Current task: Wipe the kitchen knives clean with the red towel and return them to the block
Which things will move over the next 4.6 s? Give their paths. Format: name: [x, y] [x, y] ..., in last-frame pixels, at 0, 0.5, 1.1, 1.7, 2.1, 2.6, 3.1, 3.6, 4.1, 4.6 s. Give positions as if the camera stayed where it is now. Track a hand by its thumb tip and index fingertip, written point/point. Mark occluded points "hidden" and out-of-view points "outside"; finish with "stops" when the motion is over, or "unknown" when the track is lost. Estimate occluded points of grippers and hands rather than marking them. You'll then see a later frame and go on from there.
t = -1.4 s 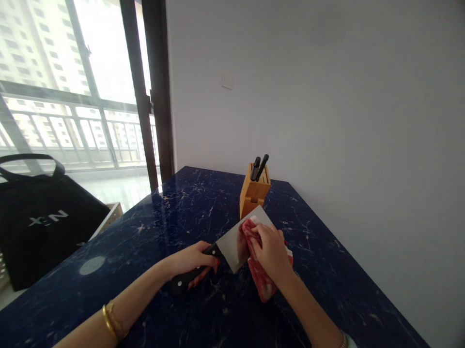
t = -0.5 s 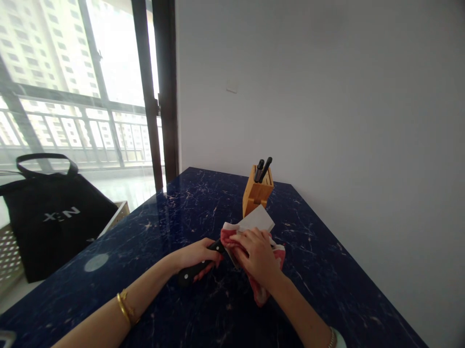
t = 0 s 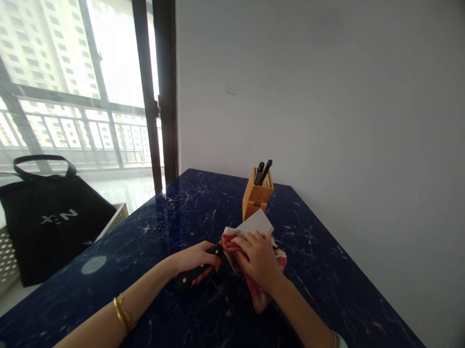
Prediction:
right hand: [236, 250]/[232, 244] [235, 253]/[230, 248] [242, 244]/[237, 239] [239, 247]/[234, 241] [240, 245]/[236, 239] [244, 246]/[238, 239] [240, 252]/[234, 243] [243, 247]/[238, 240] [245, 241]/[241, 234] [239, 245]/[236, 238]

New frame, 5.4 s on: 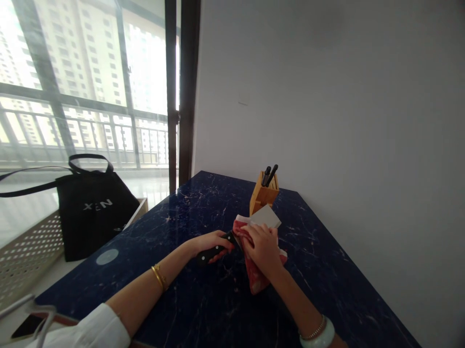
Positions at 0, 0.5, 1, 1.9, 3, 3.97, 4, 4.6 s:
steel cleaver with black handle: [241, 237] [240, 236] [244, 240] [242, 240] [244, 242] stops
red and white towel: [255, 256] [258, 255] [256, 257] [258, 258] [259, 257] [279, 250] [276, 251] [266, 257]
left hand: [233, 245]/[229, 250] [234, 246]/[228, 250] [237, 251]/[231, 254] [237, 252]/[231, 255] [239, 253]/[233, 256] [239, 259]/[234, 261] [239, 259]/[234, 261] [239, 256]/[232, 258]
right hand: [247, 234]/[244, 229] [249, 234]/[246, 229] [249, 236]/[245, 231] [251, 237]/[248, 231] [254, 237]/[251, 229] [282, 225]/[282, 218] [280, 226]/[280, 218] [256, 238]/[253, 231]

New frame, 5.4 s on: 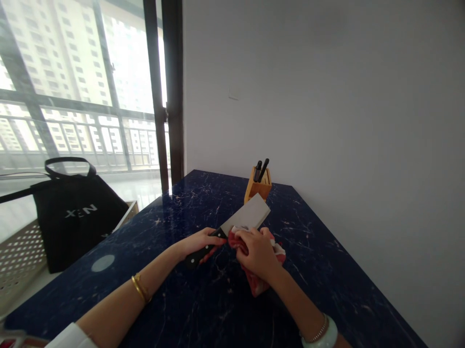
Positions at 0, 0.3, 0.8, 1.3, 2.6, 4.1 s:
steel cleaver with black handle: [232, 228] [231, 229] [233, 236] [236, 242] [242, 244] [241, 241]
red and white towel: [257, 262] [258, 263] [264, 258] [267, 255] [252, 263] [251, 271]
left hand: [225, 240]/[217, 246] [225, 239]/[216, 246] [226, 246]/[221, 251] [227, 254]/[220, 257] [232, 260]/[230, 263] [230, 263]/[230, 265]
right hand: [242, 245]/[238, 238] [245, 246]/[242, 242] [266, 232]/[265, 226] [272, 229]/[270, 222] [247, 240]/[243, 233] [241, 241]/[236, 240]

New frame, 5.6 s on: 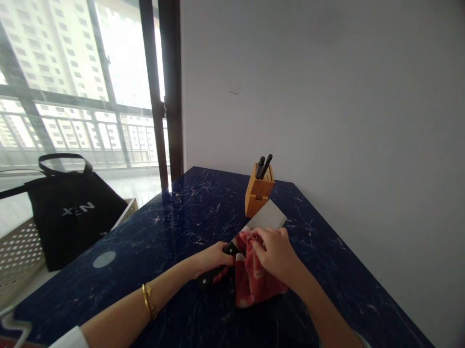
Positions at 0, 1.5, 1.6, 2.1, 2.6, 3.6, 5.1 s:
red and white towel: [256, 274] [254, 273] [254, 273] [253, 268] [253, 268] [258, 257] [267, 260]
left hand: [233, 264]/[233, 265] [232, 262]/[235, 263] [232, 262]/[236, 262] [231, 267]/[235, 270] [232, 263]/[237, 263] [235, 242]/[230, 251] [235, 252]/[230, 248]
right hand: [254, 241]/[251, 244] [243, 245]/[240, 247] [242, 246]/[238, 247] [242, 247]/[238, 246] [246, 249]/[242, 250] [267, 229]/[268, 225] [274, 227]/[273, 227]

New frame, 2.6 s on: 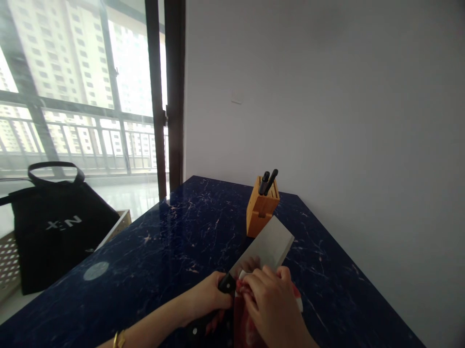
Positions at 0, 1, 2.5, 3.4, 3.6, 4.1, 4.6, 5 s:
steel cleaver with black handle: [243, 272] [245, 268] [247, 266] [245, 256] [248, 260] [249, 261] [243, 250] [241, 252]
red and white towel: [256, 313] [263, 302] [272, 298] [265, 300] [275, 285] [276, 285] [262, 298] [268, 284]
left hand: [229, 301]/[236, 300] [235, 276]/[228, 286] [233, 286]/[228, 280] [231, 276]/[224, 272] [233, 280]/[228, 276] [235, 282]/[228, 280] [228, 274]/[223, 269] [229, 273]/[223, 269]
right hand: [247, 284]/[243, 286] [273, 262]/[274, 256] [280, 254]/[279, 254] [264, 259]/[260, 254] [282, 247]/[282, 240] [286, 245]/[288, 238] [250, 272]/[237, 255] [272, 249]/[268, 234]

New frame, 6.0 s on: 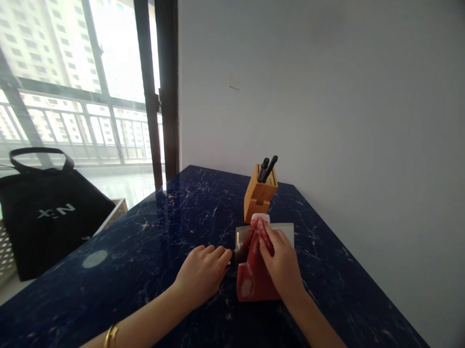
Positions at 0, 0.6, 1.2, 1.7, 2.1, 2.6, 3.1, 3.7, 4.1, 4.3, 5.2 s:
steel cleaver with black handle: [246, 244] [247, 243] [244, 244] [242, 237] [240, 237] [238, 233] [236, 232] [238, 233] [244, 240] [245, 242] [248, 250]
red and white towel: [257, 267] [268, 262] [265, 260] [252, 276] [253, 277] [253, 277] [271, 256] [273, 260] [278, 262] [281, 260] [272, 262]
left hand: [230, 265]/[227, 263] [230, 266]/[228, 264] [232, 266]/[225, 261] [229, 261]/[221, 256] [228, 259]/[219, 255] [226, 256]/[218, 253] [226, 254]/[218, 251] [226, 253]/[219, 250] [228, 259]/[224, 255] [229, 262]/[225, 259] [231, 270]/[229, 267]
right hand: [264, 238]/[261, 221] [278, 232]/[277, 216] [277, 234]/[276, 220] [240, 257]/[233, 246] [249, 254]/[241, 245] [246, 258]/[236, 251] [282, 234]/[277, 226] [286, 232]/[288, 228] [289, 231]/[293, 228] [292, 229]/[297, 224] [268, 241]/[269, 232]

